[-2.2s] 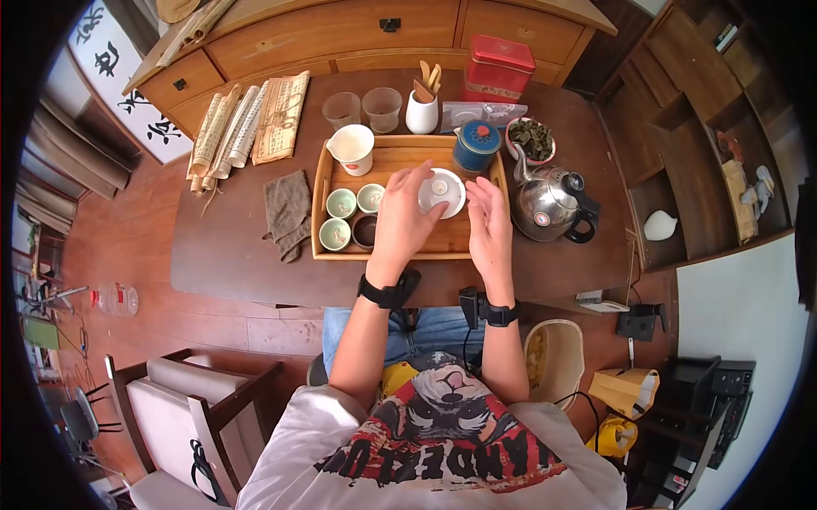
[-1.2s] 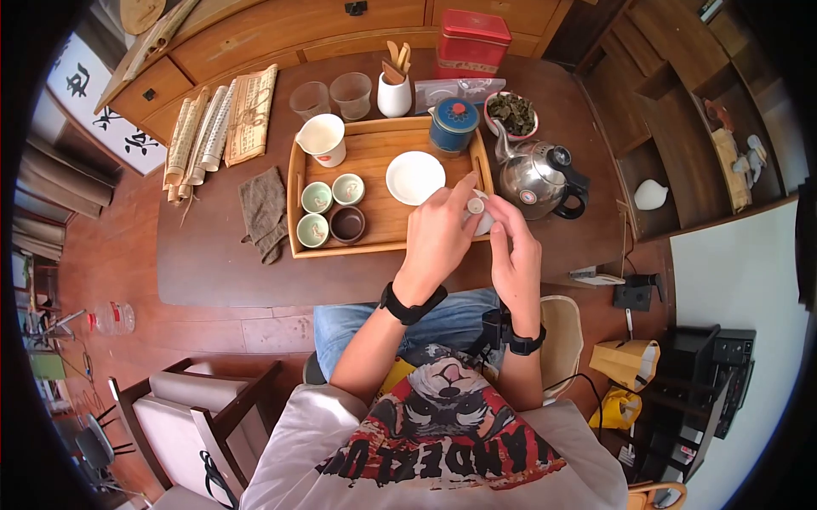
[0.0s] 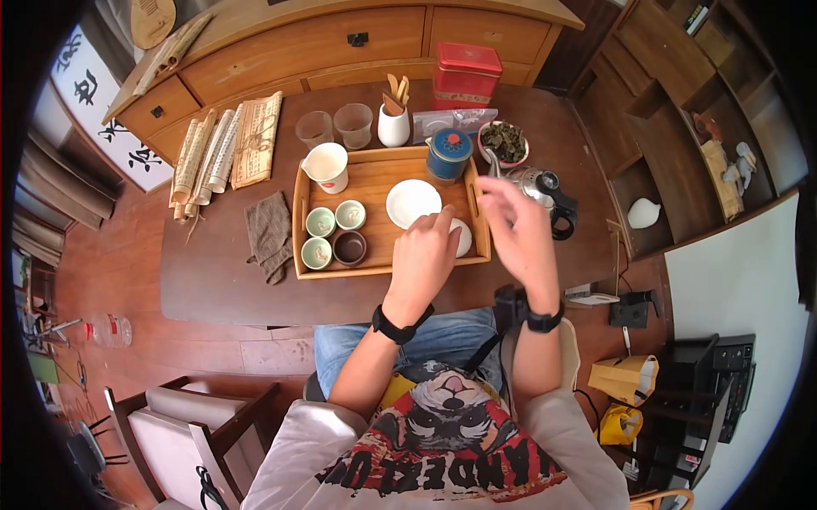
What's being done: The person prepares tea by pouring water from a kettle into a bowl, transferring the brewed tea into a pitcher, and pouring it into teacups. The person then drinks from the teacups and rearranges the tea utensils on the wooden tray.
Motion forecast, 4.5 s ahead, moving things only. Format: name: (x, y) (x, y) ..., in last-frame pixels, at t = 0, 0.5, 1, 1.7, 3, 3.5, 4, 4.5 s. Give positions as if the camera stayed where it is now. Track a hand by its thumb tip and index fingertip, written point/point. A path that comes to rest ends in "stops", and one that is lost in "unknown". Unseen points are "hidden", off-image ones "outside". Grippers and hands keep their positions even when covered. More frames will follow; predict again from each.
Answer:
clear zip bag of tea: (452, 124) (440, 122) (460, 83) (330, 165) (369, 174) (405, 182) (396, 205) (392, 189)
left hand: (455, 231)/(450, 210) (414, 218)/(412, 199) (412, 213)/(410, 193) (325, 186)/(328, 165) (344, 190)/(355, 171) (393, 192)/(377, 173) (389, 196)/(395, 202) (376, 182)/(375, 186)
right hand: (485, 199)/(482, 180) (467, 117)/(452, 118) (483, 79)/(471, 81) (335, 185)/(341, 157) (382, 147)/(390, 160) (408, 159)/(414, 173) (385, 170)/(397, 182) (381, 179)/(397, 181)

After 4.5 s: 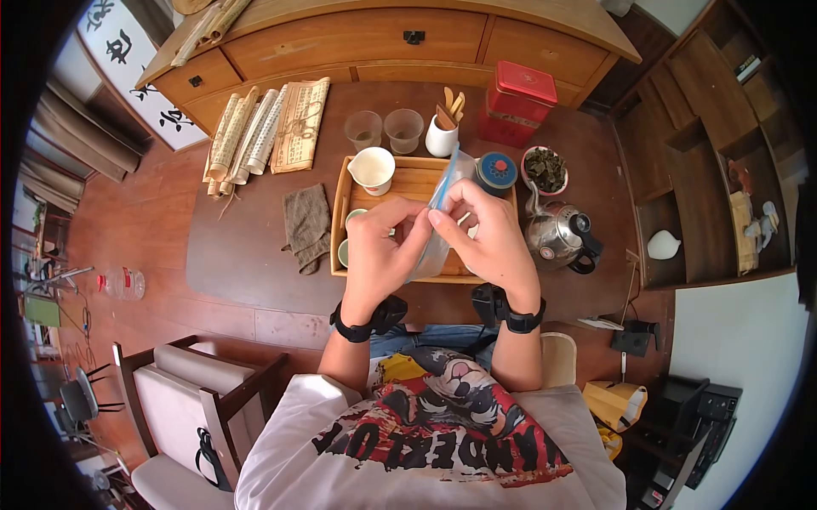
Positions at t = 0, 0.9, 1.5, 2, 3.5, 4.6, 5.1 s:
clear zip bag of tea: (440, 217) (437, 212) (414, 201) (443, 182) (363, 199) (361, 196) (382, 206)
wooden tea scoop: hidden hidden hidden hidden (456, 108) (466, 90) (416, 226)
left hand: (428, 213)/(426, 215) (394, 213)/(375, 184) (378, 216)/(375, 190) (440, 245)/(432, 187) (304, 210)/(323, 189) (308, 208)/(325, 189) (318, 207)/(346, 189)
right hand: (434, 212)/(448, 215) (456, 225)/(474, 220) (473, 213)/(473, 209) (447, 219)/(449, 171) (456, 110)/(467, 127) (508, 73)/(510, 80) (467, 209)/(468, 204)

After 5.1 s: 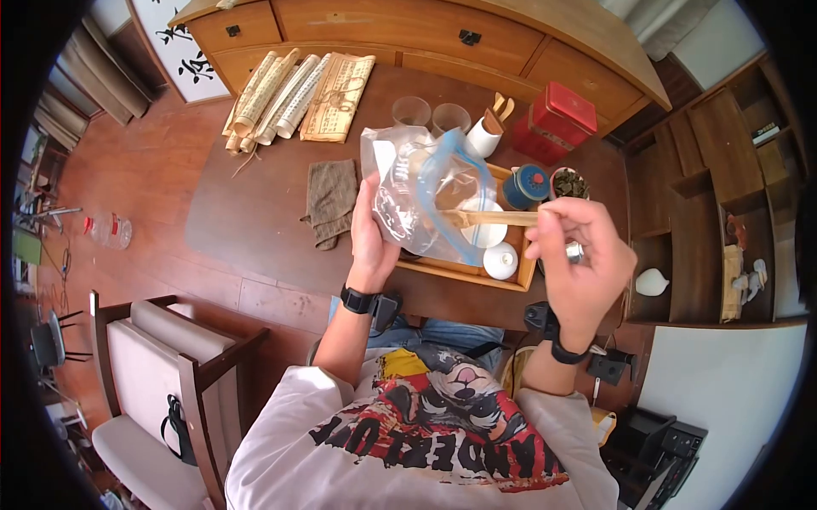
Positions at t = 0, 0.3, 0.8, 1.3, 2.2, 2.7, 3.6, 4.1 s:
clear zip bag of tea: (425, 194) (455, 208) (478, 220) (481, 221) (478, 219) stops
wooden tea scoop: (492, 218) (476, 226) (467, 238) (464, 229) (460, 224) stops
left hand: (359, 182)/(391, 169) (376, 186)/(411, 173) (400, 190)/(440, 184) (404, 192)/(438, 183) (406, 191)/(437, 181) (408, 193)/(431, 180) stops
right hand: (544, 212)/(545, 208) (497, 234)/(510, 224) (491, 247)/(505, 230) (496, 239)/(505, 222) (496, 228)/(499, 207) (500, 229)/(503, 206) (493, 227)/(495, 207) (493, 224)/(497, 203)

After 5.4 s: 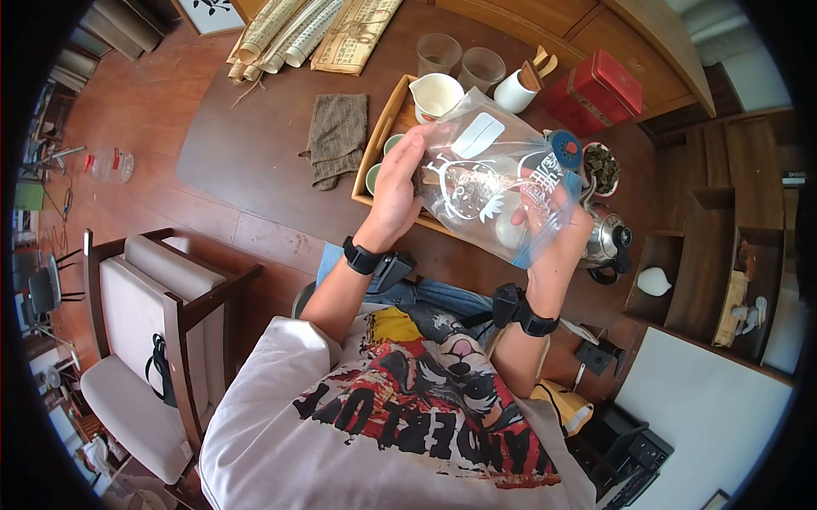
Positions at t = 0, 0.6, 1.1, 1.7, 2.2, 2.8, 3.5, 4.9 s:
clear zip bag of tea: (494, 175) (467, 164) (414, 136) (415, 136) (417, 138) (416, 140) (421, 147) (428, 175)
wooden tea scoop: (485, 180) (528, 186) (551, 198) (537, 200) (538, 202) (542, 202) (594, 110) hidden
left hand: (419, 137)/(445, 125) (392, 132)/(419, 120) (342, 123)/(370, 103) (342, 125)/(368, 102) (345, 124)/(373, 104) (348, 126)/(376, 104) (355, 125)/(388, 108) (370, 127)/(397, 111)
right hand: (517, 191)/(523, 170) (582, 200)/(574, 188) (586, 217)/(589, 206) (554, 217)/(562, 203) (552, 220)/(560, 206) (561, 220)/(568, 210) (616, 129)/(621, 124) (508, 153)/(514, 107)

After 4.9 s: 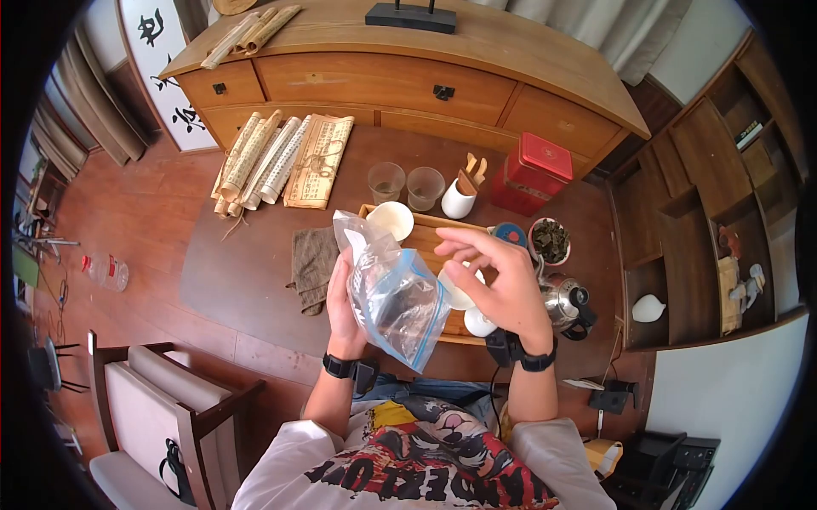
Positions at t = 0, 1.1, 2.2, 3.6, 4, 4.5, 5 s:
clear zip bag of tea: (393, 293) (432, 304) (422, 247) (395, 246) (406, 269) (428, 272) (278, 234)
left hand: (339, 261)/(359, 243) (347, 284)/(369, 267) (364, 267)/(379, 265) (376, 263)/(387, 256) (385, 279)/(391, 269) (415, 306)/(418, 298) (273, 263)/(282, 251)
right hand: (440, 273)/(439, 233) (472, 283)/(469, 273) (440, 314)/(444, 253) (444, 304)/(447, 289) (446, 313)/(447, 307) (448, 310)/(448, 302) (455, 308)/(454, 287)

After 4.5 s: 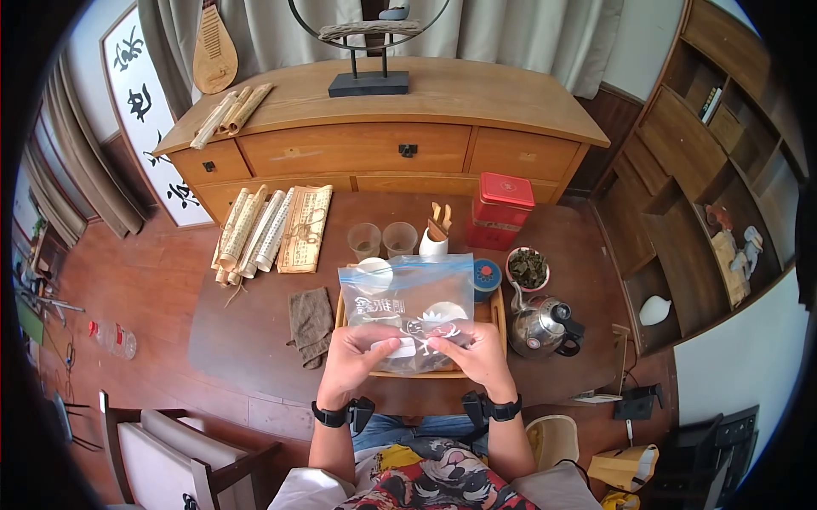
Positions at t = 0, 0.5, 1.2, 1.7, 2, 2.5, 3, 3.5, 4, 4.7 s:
clear zip bag of tea: (407, 314) (272, 294) (296, 290) (293, 308) stops
left hand: (398, 344)/(400, 338) (268, 318)/(276, 308) (294, 313)/(301, 307) (277, 329)/(283, 330) (286, 331)/(295, 345) (499, 362)/(512, 342) (560, 343)/(569, 311) (563, 340)/(571, 310) (551, 355)/(564, 317) (531, 364)/(542, 315)
right hand: (430, 345)/(429, 338) (436, 343)/(433, 324) (439, 346)/(432, 333) (465, 347)/(461, 344) (520, 338)/(518, 338) (589, 328)/(582, 327) (588, 322)/(567, 330) (590, 321)/(578, 323) (598, 310)/(585, 320) (589, 300)/(575, 320)

